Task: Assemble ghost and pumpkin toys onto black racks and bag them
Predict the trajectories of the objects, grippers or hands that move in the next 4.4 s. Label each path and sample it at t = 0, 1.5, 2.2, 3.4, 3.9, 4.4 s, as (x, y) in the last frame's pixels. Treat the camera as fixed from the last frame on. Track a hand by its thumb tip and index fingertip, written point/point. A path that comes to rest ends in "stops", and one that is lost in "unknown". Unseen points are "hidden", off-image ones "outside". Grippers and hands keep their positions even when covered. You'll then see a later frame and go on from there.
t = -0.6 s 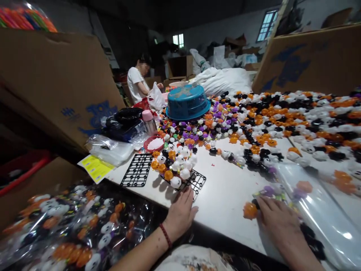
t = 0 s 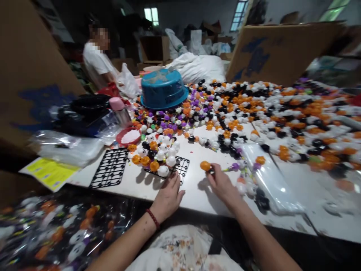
black rack holding toys: (166, 166) (169, 167) (163, 162) (164, 160) (182, 157) hidden
orange pumpkin stick toy: (207, 167) (178, 172) (183, 167) stops
white ghost stick toy: hidden hidden hidden (185, 157) (190, 159) (196, 162)
black pumpkin stick toy: (262, 201) (262, 201) (262, 201) (262, 201) (262, 201) (264, 192)
left hand: (185, 192)/(183, 177) (177, 190)/(179, 183) (178, 187)/(178, 180) unknown
right hand: (211, 174)/(209, 168) (177, 178)/(176, 176) (209, 169)/(210, 168) (177, 177)/(177, 174) unknown

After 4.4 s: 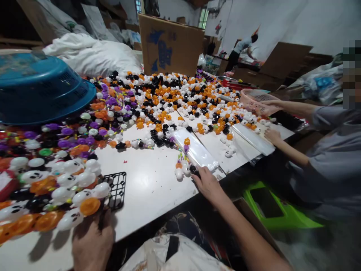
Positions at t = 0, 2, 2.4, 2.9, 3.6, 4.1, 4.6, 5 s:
black pumpkin stick toy: (193, 170) (123, 174) (112, 180) (105, 185) hidden hidden hidden hidden
white ghost stick toy: hidden (151, 161) (151, 161) (151, 161) (154, 160) (128, 169) (119, 171) (112, 172)
right hand: (193, 174)/(194, 167) (122, 187)/(123, 184) (116, 189)/(113, 187) (115, 193)/(110, 192) (166, 157)/(161, 156) (146, 169)/(141, 169) unknown

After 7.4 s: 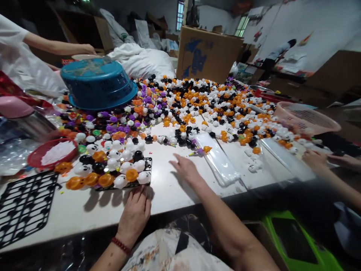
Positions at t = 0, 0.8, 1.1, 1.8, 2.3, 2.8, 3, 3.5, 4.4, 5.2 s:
black rack holding toys: (120, 173) (119, 175) (119, 175) (120, 171) (118, 169) (116, 166) (116, 166) (117, 166) (124, 165) (120, 165)
orange pumpkin toy with purple bead: (206, 150) (163, 159) (150, 161) hidden hidden hidden hidden hidden hidden (150, 163)
black pumpkin stick toy: hidden hidden hidden hidden (184, 138) (184, 138) (184, 138) (167, 152) (168, 151) (161, 146)
left hand: (148, 199)/(152, 188) (148, 200)/(150, 184) (148, 200)/(150, 185) (155, 191)/(162, 172) (150, 170)/(152, 172) (155, 166)/(155, 166) (156, 168)/(156, 165) (154, 170)/(156, 163) (150, 170)/(156, 158) (147, 167)/(151, 157)
right hand: (170, 165)/(171, 158) (150, 171)/(152, 173) (149, 174)/(144, 173) unknown

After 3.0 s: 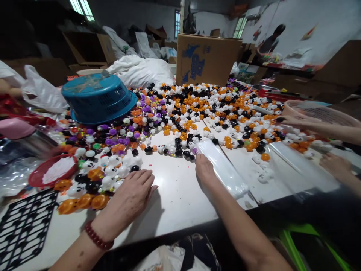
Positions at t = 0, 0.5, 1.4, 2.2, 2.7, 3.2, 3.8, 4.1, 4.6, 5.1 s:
black pumpkin stick toy: (180, 153) (165, 168) (166, 167) (159, 161) (149, 168) hidden hidden hidden hidden (147, 208)
white ghost toy with black bead: hidden (163, 150) (163, 150) (163, 150) (163, 150) (163, 150) (158, 152) (151, 162) (154, 178) (157, 198)
left hand: (155, 186)/(155, 181) (152, 188)/(155, 179) (148, 189)/(154, 174) (144, 186)/(149, 173) (145, 184)/(150, 171) (153, 182)/(153, 168) (153, 181)/(155, 169) (152, 181)/(155, 168) (150, 183)/(154, 168) (61, 237)/(61, 214)
right hand: (203, 163)/(196, 162) (180, 174)/(176, 175) (159, 177)/(159, 174) (150, 175)/(153, 174) (148, 182)/(146, 181) unknown

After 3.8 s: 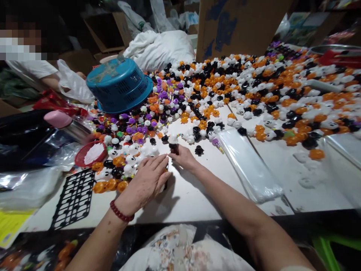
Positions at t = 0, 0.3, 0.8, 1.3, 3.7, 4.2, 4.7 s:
black rack holding toys: (135, 175) (136, 173) (135, 173) hidden (150, 183) stops
white ghost toy with black bead: (173, 142) (167, 153) (170, 169) (173, 188) stops
left hand: (168, 174)/(170, 160) (167, 173)/(171, 160) (165, 176)/(169, 160) (94, 212)/(94, 193) (121, 141)/(130, 138) unknown
right hand: (169, 154)/(170, 152) (167, 161)/(162, 159) (165, 162)/(161, 162) unknown

